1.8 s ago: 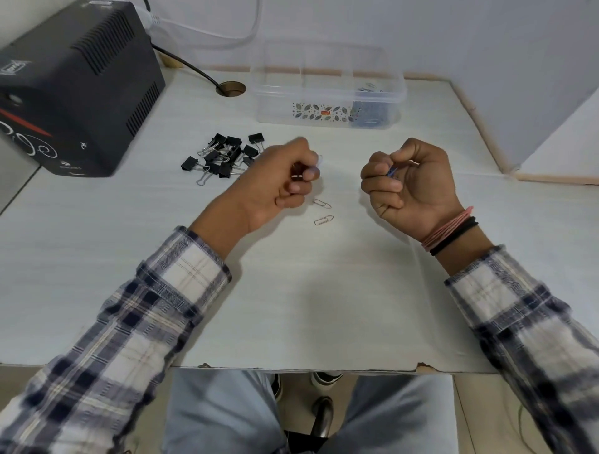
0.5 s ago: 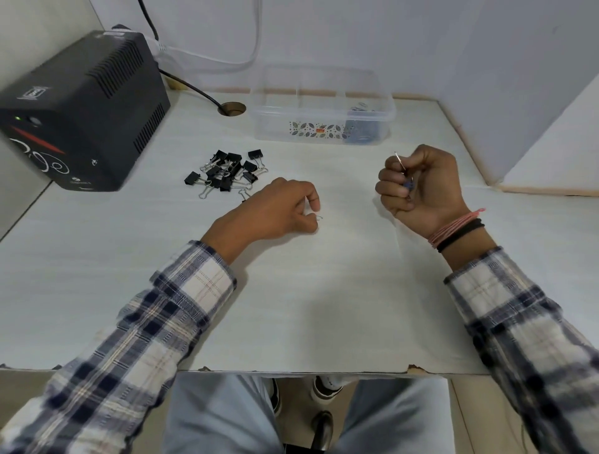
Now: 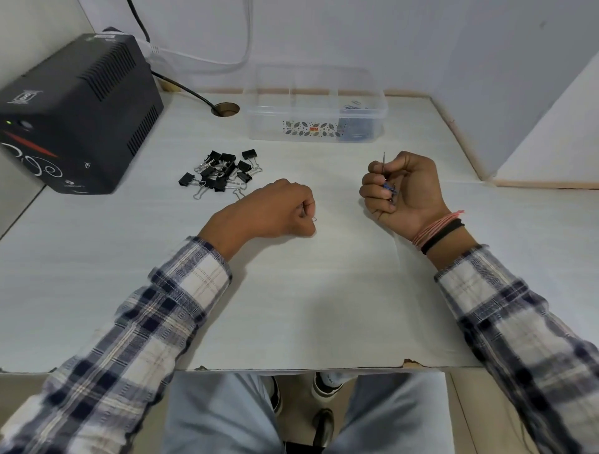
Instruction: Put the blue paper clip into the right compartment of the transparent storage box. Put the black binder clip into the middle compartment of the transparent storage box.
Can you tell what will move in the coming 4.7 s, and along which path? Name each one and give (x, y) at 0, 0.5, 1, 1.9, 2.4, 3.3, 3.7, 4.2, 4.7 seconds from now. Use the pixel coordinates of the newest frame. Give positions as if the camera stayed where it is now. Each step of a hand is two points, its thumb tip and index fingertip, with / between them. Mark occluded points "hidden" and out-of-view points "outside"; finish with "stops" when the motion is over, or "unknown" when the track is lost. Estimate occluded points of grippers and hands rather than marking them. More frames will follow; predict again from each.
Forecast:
bunch of blue paper clips: (389, 188) (387, 193) (388, 176) hidden hidden hidden hidden hidden hidden
bunch of black binder clips: hidden hidden hidden hidden hidden hidden hidden (291, 166) (269, 152)
bunch of black binder clips: hidden hidden hidden hidden hidden hidden (322, 164) (348, 170) (337, 153)
left hand: (307, 227)/(306, 221) (307, 189)/(305, 194) (312, 157)/(324, 160) (346, 18)/(354, 63) (243, 106)/(248, 113) (290, 180)/(294, 173) (305, 181)/(294, 162) (290, 166)/(292, 164) (271, 142)/(275, 142)
right hand: (383, 174)/(381, 174) (377, 161)/(376, 173) (385, 158)/(372, 156) (398, 44)/(380, 65) (310, 160)/(309, 158) (306, 183)/(306, 175) (328, 176)/(323, 168) (335, 160)/(330, 159) (343, 149)/(329, 156)

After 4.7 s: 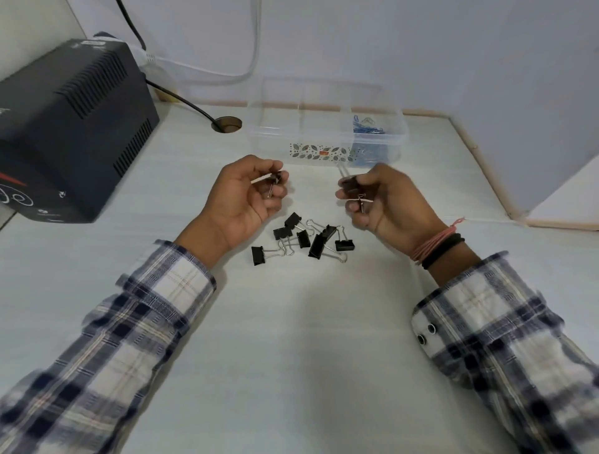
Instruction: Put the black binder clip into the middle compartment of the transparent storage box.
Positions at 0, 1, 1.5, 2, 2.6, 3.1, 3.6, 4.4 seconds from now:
bunch of black binder clips: (274, 182) (290, 183) (312, 94) hidden hidden hidden hidden hidden
bunch of black binder clips: (352, 186) (371, 197) (355, 90) hidden hidden hidden hidden hidden
pair of black binder clips: (276, 178) (276, 178) (276, 178) (276, 178) (279, 179) (263, 161) (273, 187) (326, 112)
black binder clip: (344, 245) (344, 245) (344, 245) (344, 245) (355, 215) (354, 201) (359, 212) (353, 92)
left hand: (276, 171)/(280, 171) (292, 175)/(298, 180) (317, 42)/(321, 76) (287, 145)/(288, 150) (291, 185)/(286, 178) (259, 151)/(275, 158) (279, 176)/(292, 168) (316, 32)/(321, 67)
right hand: (358, 183)/(341, 189) (370, 175)/(355, 175) (366, 30)/(352, 56) (345, 176)/(344, 176) (333, 236)/(331, 228) (357, 180)/(343, 191) (327, 235)/(333, 225) (364, 27)/(358, 49)

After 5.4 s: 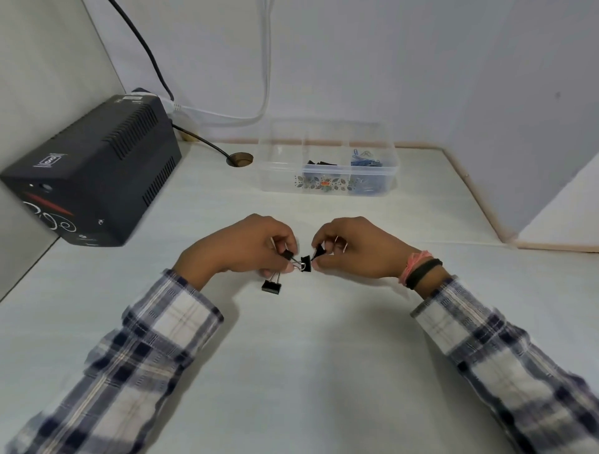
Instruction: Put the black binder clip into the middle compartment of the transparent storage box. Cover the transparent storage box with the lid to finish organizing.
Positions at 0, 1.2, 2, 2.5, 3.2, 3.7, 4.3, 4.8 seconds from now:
transparent plastic lid: hidden hidden hidden hidden hidden hidden (295, 96) (379, 133)
black binder clip: (288, 255) (304, 156) hidden hidden hidden hidden hidden hidden
black binder clip: (320, 251) (349, 152) hidden hidden hidden hidden hidden hidden
left hand: (291, 268)/(293, 256) (309, 158)/(310, 162) (264, 162)/(255, 152) (243, 206)/(235, 193) (226, 229)/(216, 216) (310, 189)/(322, 208) (206, 170)/(206, 143) (265, 185)/(291, 150)
right hand: (316, 260)/(315, 248) (351, 155)/(354, 157) (386, 167)/(387, 160) (391, 213)/(390, 198) (408, 279)/(418, 282) (373, 229)/(387, 235) (446, 131)/(442, 152) (486, 84)/(357, 113)

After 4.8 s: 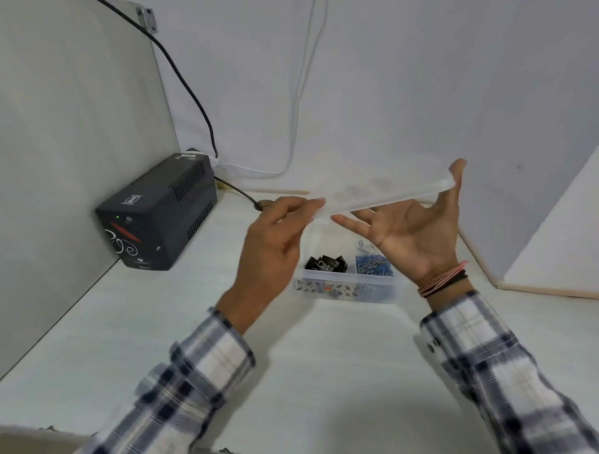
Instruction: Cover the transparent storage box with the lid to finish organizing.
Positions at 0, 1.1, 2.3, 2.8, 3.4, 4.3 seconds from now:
transparent plastic lid: (379, 190) (329, 238) (330, 246) stops
left hand: (296, 223)/(317, 199) (262, 218)/(253, 237) (276, 200)/(278, 206) (276, 198)/(275, 208) (333, 226)/(316, 212) (310, 250)/(297, 228)
right hand: (449, 163)/(363, 175) (395, 221)/(399, 222) (384, 205)/(383, 215) (385, 207)/(381, 223) (343, 227)/(351, 223) (358, 252)/(361, 233)

